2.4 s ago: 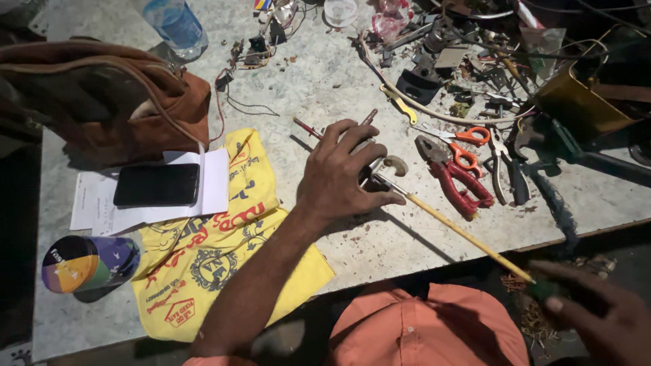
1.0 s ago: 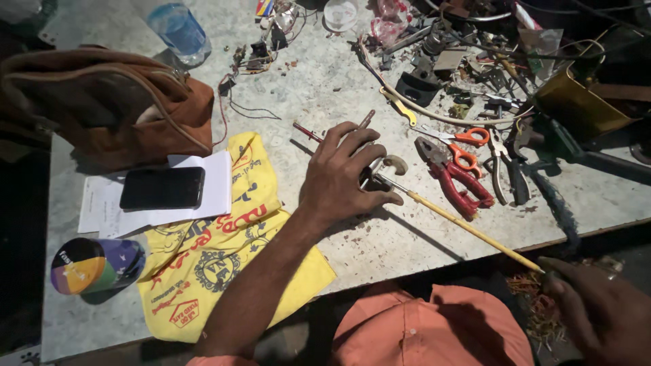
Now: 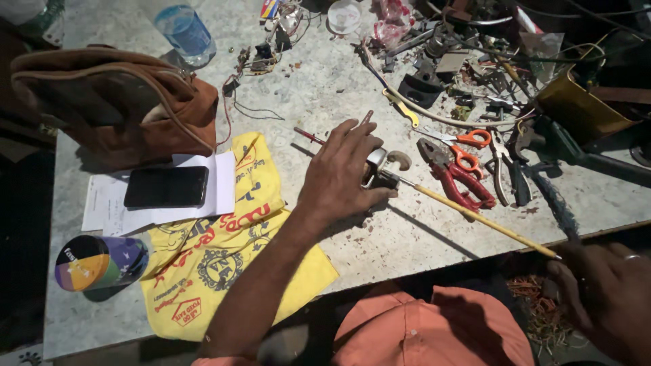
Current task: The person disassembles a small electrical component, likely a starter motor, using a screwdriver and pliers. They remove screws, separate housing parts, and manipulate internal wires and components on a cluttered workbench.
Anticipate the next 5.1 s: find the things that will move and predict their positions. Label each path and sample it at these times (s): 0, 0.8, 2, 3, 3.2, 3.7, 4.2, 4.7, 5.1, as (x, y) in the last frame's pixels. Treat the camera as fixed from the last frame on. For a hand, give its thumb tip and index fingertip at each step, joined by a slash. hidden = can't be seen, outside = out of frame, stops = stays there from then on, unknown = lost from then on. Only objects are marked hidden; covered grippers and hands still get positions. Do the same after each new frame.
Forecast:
long screwdriver with yellow shaft and green handle: (498, 229) (504, 210) (507, 209) (513, 204) (519, 191) (497, 160) (488, 160) stops
left hand: (390, 196)/(376, 143) (376, 194)/(375, 142) (361, 200)/(374, 140) (361, 193)/(379, 138) stops
right hand: (554, 274)/(565, 254) (540, 246)/(550, 218) (507, 226)/(512, 207) (487, 203)/(487, 191) (484, 193)/(490, 184) (462, 175)/(474, 149) (405, 158)/(393, 147) (411, 143)/(411, 131) (388, 172)/(392, 158)

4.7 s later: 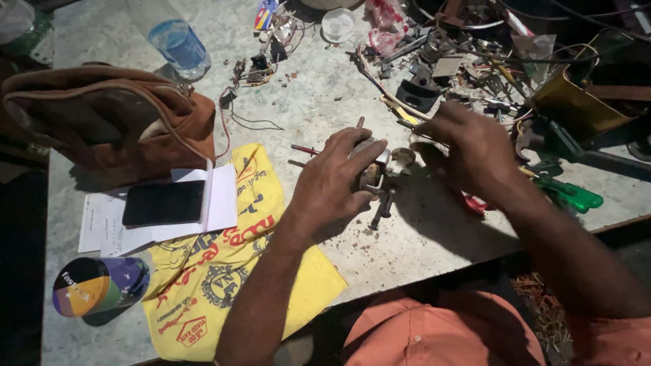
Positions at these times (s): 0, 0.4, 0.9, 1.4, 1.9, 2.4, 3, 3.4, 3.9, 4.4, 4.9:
small metal motor with shaft and gearbox: (373, 171) (372, 171) (376, 170) (375, 166) (369, 151) (367, 152) (410, 155) (417, 159) (398, 154) (423, 154) (434, 166)
long screwdriver with yellow shaft and green handle: (498, 161) (498, 161) (498, 161) (509, 160) (524, 159) (520, 158) (555, 169) (583, 168) (611, 148) (617, 153) outside
left hand: (368, 198)/(382, 141) (368, 197)/(382, 141) (367, 199)/(380, 143) (361, 191)/(373, 145) (351, 181)/(368, 125) (342, 178)/(363, 128) (398, 203)/(415, 132) (420, 176)/(424, 128) (387, 163)/(396, 143) (431, 176)/(409, 124) (464, 148)/(438, 131)
right hand: (419, 149)/(417, 136) (396, 178)/(400, 164) (424, 135)/(437, 122) (529, 195)/(550, 173) (565, 201)/(578, 176) (569, 202)/(575, 177) (604, 212)/(611, 192) (629, 211)/(634, 199) (647, 204)/outside outside outside

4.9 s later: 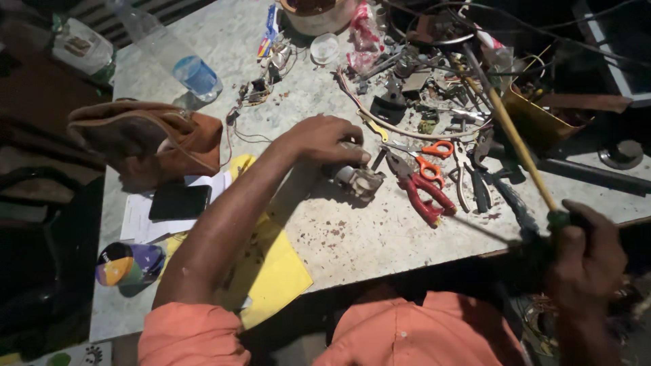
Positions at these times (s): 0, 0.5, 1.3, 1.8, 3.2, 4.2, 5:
small metal motor with shaft and gearbox: (351, 175) (343, 157) (325, 160) (322, 163) (322, 164) (318, 153) (308, 166)
long screwdriver with yellow shaft and green handle: (529, 166) (455, 218) (416, 235) (413, 235) (432, 234) (435, 203) (456, 198)
left hand: (367, 161)/(361, 145) (343, 133)/(344, 127) (344, 184)/(330, 136) (347, 185)/(327, 139) (342, 204)/(317, 140) (340, 190)/(309, 126) (326, 198)/(294, 132)
right hand: (569, 227)/(570, 208) (507, 271)/(497, 236) (467, 290)/(452, 257) (464, 284)/(452, 256) (485, 276)/(496, 259) (482, 231)/(493, 218) (495, 209)/(507, 183)

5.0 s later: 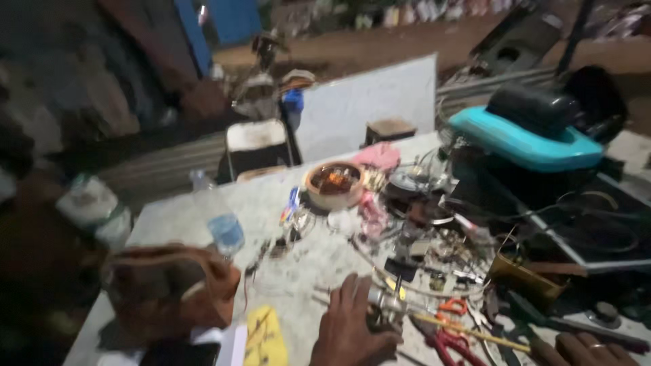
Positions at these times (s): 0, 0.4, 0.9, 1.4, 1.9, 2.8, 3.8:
small metal motor with shaft and gearbox: (380, 302) (376, 299) (367, 297) (371, 295) (371, 295) (375, 300) (376, 300)
long screwdriver with yellow shaft and green handle: (503, 343) (511, 338) (477, 327) (487, 328) (483, 333) (473, 318) (473, 318)
left hand: (400, 333)/(368, 271) (396, 337)/(365, 276) (386, 333)/(357, 274) stops
right hand: (538, 359)/(536, 332) (526, 364)/(515, 332) (487, 341)/(484, 330) (470, 325)/(476, 325) (460, 339)/(455, 321) (394, 325)/(389, 306) (414, 324)/(400, 290)

